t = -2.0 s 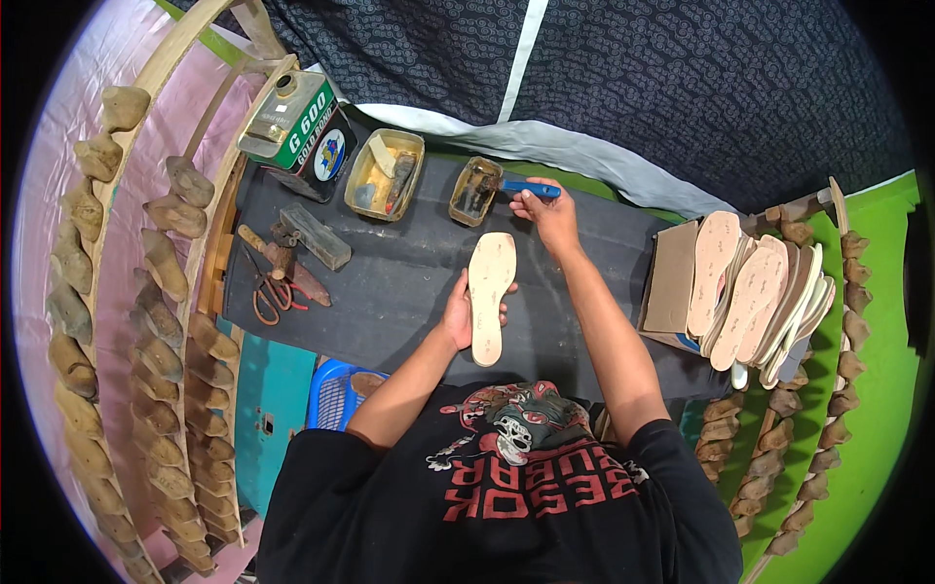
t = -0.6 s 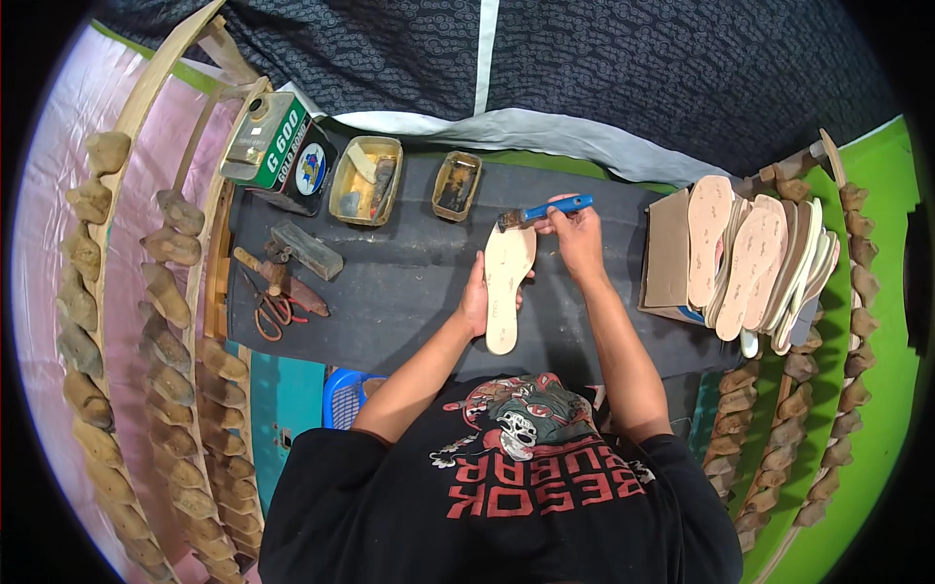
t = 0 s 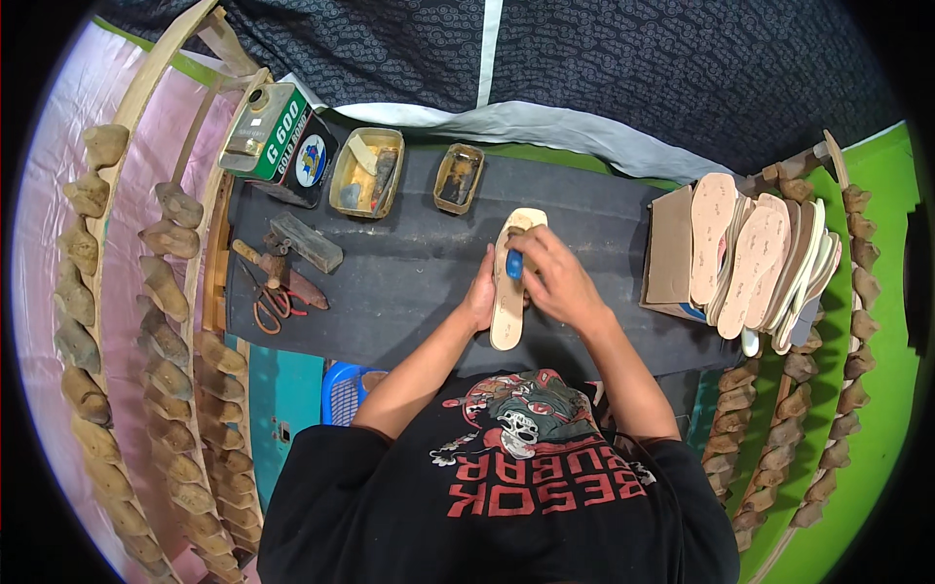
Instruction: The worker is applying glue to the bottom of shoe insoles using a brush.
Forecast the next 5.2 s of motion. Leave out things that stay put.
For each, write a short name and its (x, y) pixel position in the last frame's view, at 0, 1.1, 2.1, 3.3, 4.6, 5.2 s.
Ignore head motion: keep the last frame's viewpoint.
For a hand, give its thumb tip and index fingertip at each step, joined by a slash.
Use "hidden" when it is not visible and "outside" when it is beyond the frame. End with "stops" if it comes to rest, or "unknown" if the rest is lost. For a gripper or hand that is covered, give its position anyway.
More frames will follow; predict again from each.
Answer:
blue-handled glue brush: (514, 257) (540, 244) (590, 222) (542, 272) (542, 263) (514, 304)
right hand: (525, 269)/(515, 247) (543, 253)/(544, 236) (593, 223)/(595, 216) (548, 276)/(542, 256) (538, 277)/(538, 261) (528, 304)/(517, 285)

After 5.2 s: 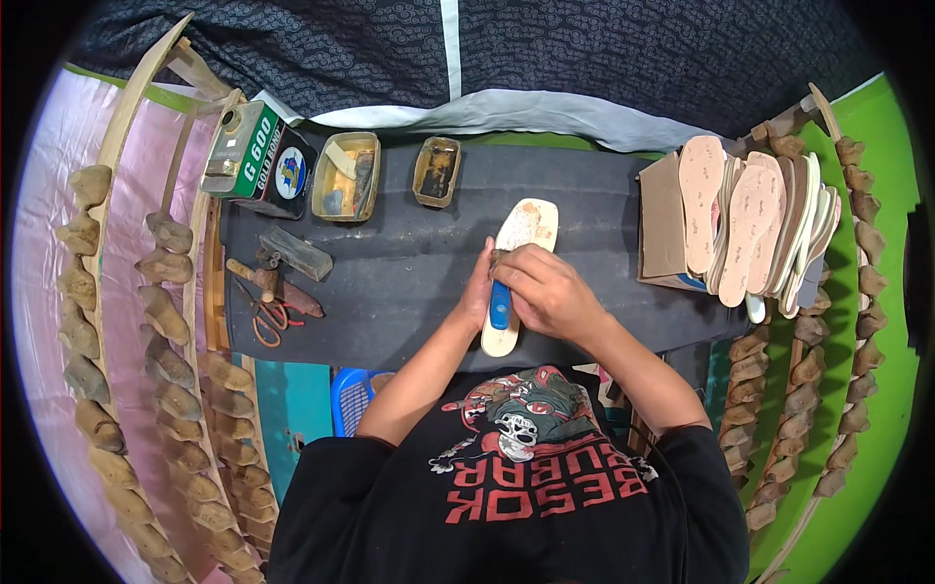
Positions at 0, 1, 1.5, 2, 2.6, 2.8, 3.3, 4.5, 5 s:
beige shoe insole: (511, 277) (510, 272) (510, 273) (511, 272) (514, 274) (512, 273) (501, 261) (510, 271) (487, 276)
blue-handled glue brush: (500, 292) (501, 273) (555, 184) (543, 185) (551, 175) (567, 168) (545, 232) (571, 183) (506, 147)
left hand: (486, 237)/(533, 242) (478, 232)/(522, 235) (480, 235)/(527, 249) (481, 234)/(529, 249) (489, 236)/(533, 251) (485, 235)/(531, 250) (471, 224)/(518, 236) (482, 235)/(527, 248) (456, 244)/(501, 249)
right hand: (515, 291)/(500, 272) (504, 279)/(498, 260) (546, 195)/(551, 184) (539, 198)/(544, 186) (545, 189)/(559, 185) (555, 182)/(568, 176) (546, 239)/(544, 223) (560, 196)/(566, 182) (499, 159)/(507, 154)

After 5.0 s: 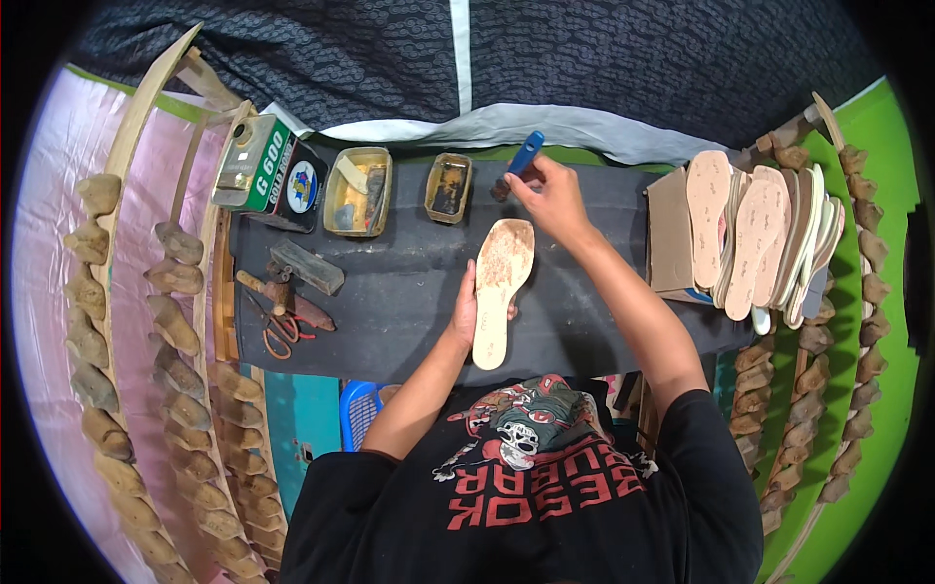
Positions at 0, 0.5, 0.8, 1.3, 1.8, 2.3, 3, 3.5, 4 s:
beige shoe insole: (498, 292) (469, 300) (464, 295) (465, 289) (465, 287) (473, 279) (486, 268) (495, 270) (496, 267)
blue-handled glue brush: (517, 165) (456, 171) (457, 168) (451, 176) (469, 158) (497, 183) (496, 279) (511, 267) (515, 260)
left hand: (467, 260)/(512, 265) (438, 273)/(479, 276) (431, 270)/(473, 270) (434, 263)/(477, 265) (432, 261)/(475, 260) (444, 252)/(489, 252) (449, 241)/(492, 230) (461, 241)/(510, 238) (459, 240)/(504, 231)
right hand: (511, 178)/(518, 173) (455, 178)/(463, 172) (455, 178)/(462, 170) (455, 184)/(458, 171) (467, 167)/(474, 161) (494, 193)/(502, 189) (503, 290)/(498, 274) (520, 272)/(512, 254) (519, 272)/(515, 248)

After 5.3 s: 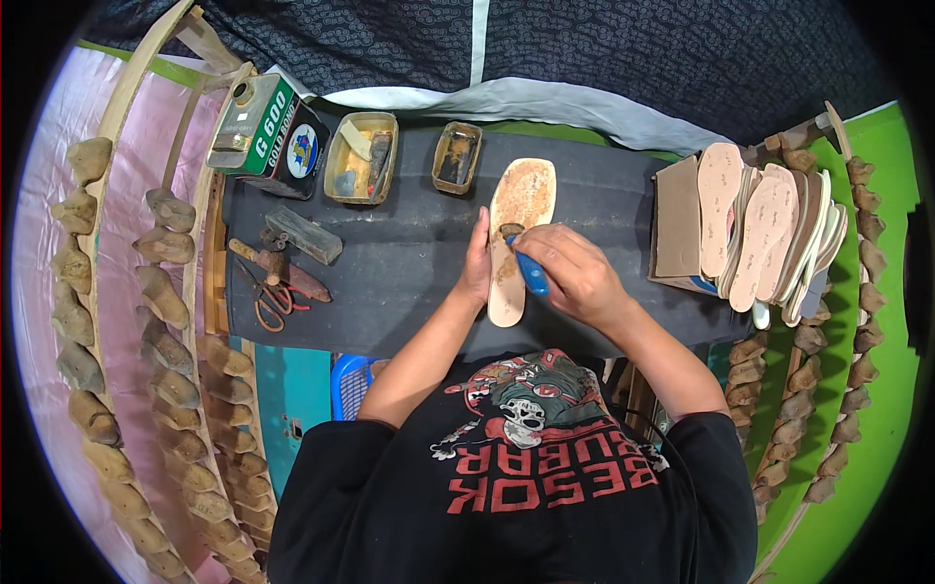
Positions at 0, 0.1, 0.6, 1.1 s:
blue-handled glue brush: (524, 261) (516, 281) (532, 271) (569, 218)
right hand: (536, 270)/(522, 249) (533, 286)/(519, 264) (547, 275)/(533, 255) (567, 232)/(568, 210)

